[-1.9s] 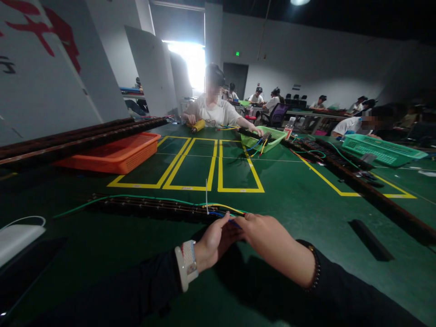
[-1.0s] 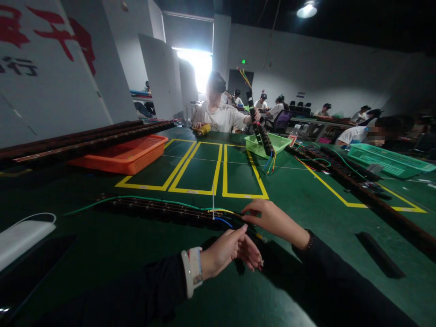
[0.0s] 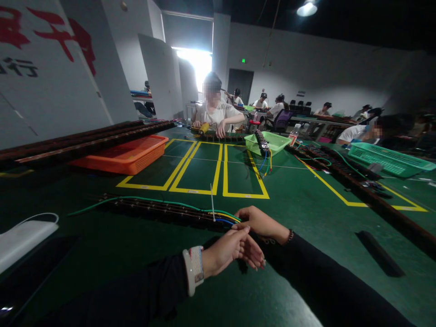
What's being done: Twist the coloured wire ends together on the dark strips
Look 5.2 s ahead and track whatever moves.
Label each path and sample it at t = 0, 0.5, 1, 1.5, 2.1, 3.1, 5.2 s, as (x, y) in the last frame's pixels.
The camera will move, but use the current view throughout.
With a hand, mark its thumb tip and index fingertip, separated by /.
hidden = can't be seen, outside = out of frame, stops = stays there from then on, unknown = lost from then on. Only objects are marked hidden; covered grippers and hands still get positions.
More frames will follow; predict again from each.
bunch of coloured wire ends: (230, 218) (228, 216) (225, 218) (238, 226) (237, 221) (230, 221) (239, 225)
left hand: (251, 226)/(261, 256) (236, 218)/(241, 221) (236, 215)/(242, 219) (236, 215)/(249, 217) (237, 216)/(243, 220) (240, 217)/(242, 223) (236, 216)/(247, 223)
right hand: (234, 227)/(232, 225) (238, 223)/(232, 217) (237, 237)/(227, 221) (244, 227)/(253, 233) (243, 226)/(244, 231) (243, 238)/(234, 235) unknown

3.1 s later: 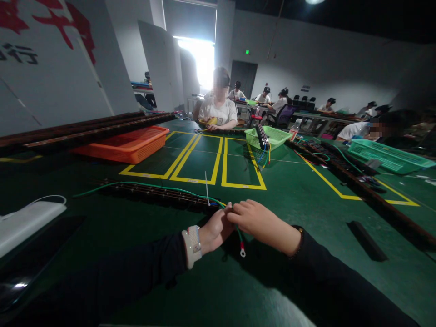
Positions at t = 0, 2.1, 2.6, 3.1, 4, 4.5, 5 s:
bunch of coloured wire ends: (226, 207) (235, 211) (234, 212) (235, 209) stops
left hand: (236, 203)/(238, 209) (233, 203)/(242, 209) (233, 202)/(242, 210) (236, 202)/(245, 219) (233, 202)/(242, 209) stops

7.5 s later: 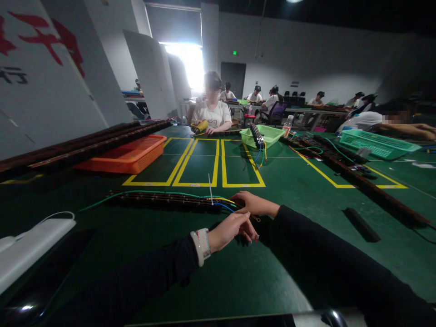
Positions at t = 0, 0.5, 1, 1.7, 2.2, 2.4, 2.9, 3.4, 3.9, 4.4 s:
bunch of coloured wire ends: (228, 203) (226, 201) (227, 202) (222, 204) (235, 210) (237, 212) (238, 212) (235, 207) (236, 209) (239, 214)
left hand: (252, 212)/(254, 234) (252, 212)/(255, 234) (244, 204)/(254, 218) (232, 201)/(239, 204) (233, 200)/(243, 201) (233, 201)/(245, 201) (234, 202)/(245, 203) (234, 201)/(240, 205) stops
right hand: (235, 213)/(230, 202) (229, 203)/(232, 210) (232, 208)/(236, 210) (233, 214)/(228, 206) (238, 204)/(246, 205) (237, 206)/(242, 216) (236, 210)/(237, 217) (237, 212)/(241, 215) (247, 218)/(244, 211) (254, 236)/(247, 234)

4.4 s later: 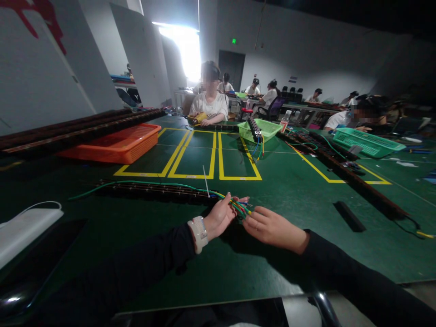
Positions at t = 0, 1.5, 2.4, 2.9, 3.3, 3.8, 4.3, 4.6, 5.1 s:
bunch of coloured wire ends: (236, 205) (235, 201) (236, 200) (236, 201) (236, 198) (237, 200) (237, 198) stops
right hand: (250, 226)/(243, 224) (250, 221)/(244, 217) (250, 215)/(242, 209) (245, 221)/(237, 216) (251, 199)/(244, 192) (247, 204)/(238, 202) (249, 220)/(244, 214) (253, 206)/(247, 204) (255, 197)/(248, 193)

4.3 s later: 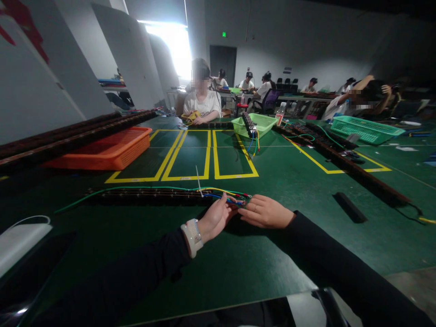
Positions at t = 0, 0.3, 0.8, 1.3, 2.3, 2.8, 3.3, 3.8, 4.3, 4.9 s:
bunch of coloured wire ends: (232, 198) (231, 196) (230, 196) (229, 194) (226, 192) (224, 191) (220, 190) (216, 193) stops
left hand: (228, 195)/(234, 199) (229, 193)/(241, 197) (225, 194)/(234, 201) (224, 193)/(230, 202) (232, 195)/(238, 209) (233, 197)/(237, 210) (233, 197)/(238, 210) (232, 196)/(240, 209) (222, 195)/(235, 198) (222, 189)/(228, 193)
right hand: (245, 220)/(240, 214) (249, 206)/(243, 204) (250, 196)/(243, 191) (246, 199)/(241, 195) (241, 204)/(232, 203) (239, 188)/(234, 186) (218, 186)/(220, 192) (217, 201)/(226, 199) (223, 196)/(227, 198) (223, 207)/(218, 198)

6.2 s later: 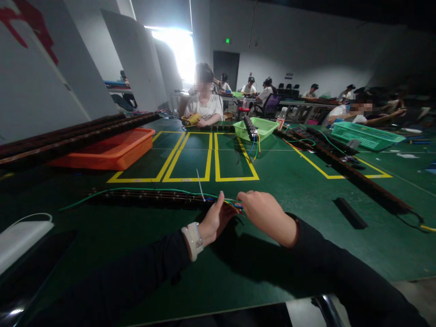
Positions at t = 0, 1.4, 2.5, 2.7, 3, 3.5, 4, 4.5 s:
bunch of coloured wire ends: (230, 202) (219, 195) (230, 199) (231, 198) (231, 197) (229, 196) (229, 196) (224, 194)
left hand: (225, 192)/(234, 202) (228, 193)/(233, 199) (229, 196)/(235, 201) (229, 197)/(235, 198) (228, 195)/(237, 200) (225, 196)/(233, 204) (225, 195)/(230, 201) (234, 197)/(240, 217)
right hand: (244, 203)/(244, 204) (238, 206)/(231, 202) (242, 215)/(242, 203) (250, 208)/(243, 202) (251, 197)/(245, 198) (251, 192)/(243, 194) (231, 204)/(230, 195) (240, 200)/(236, 203)

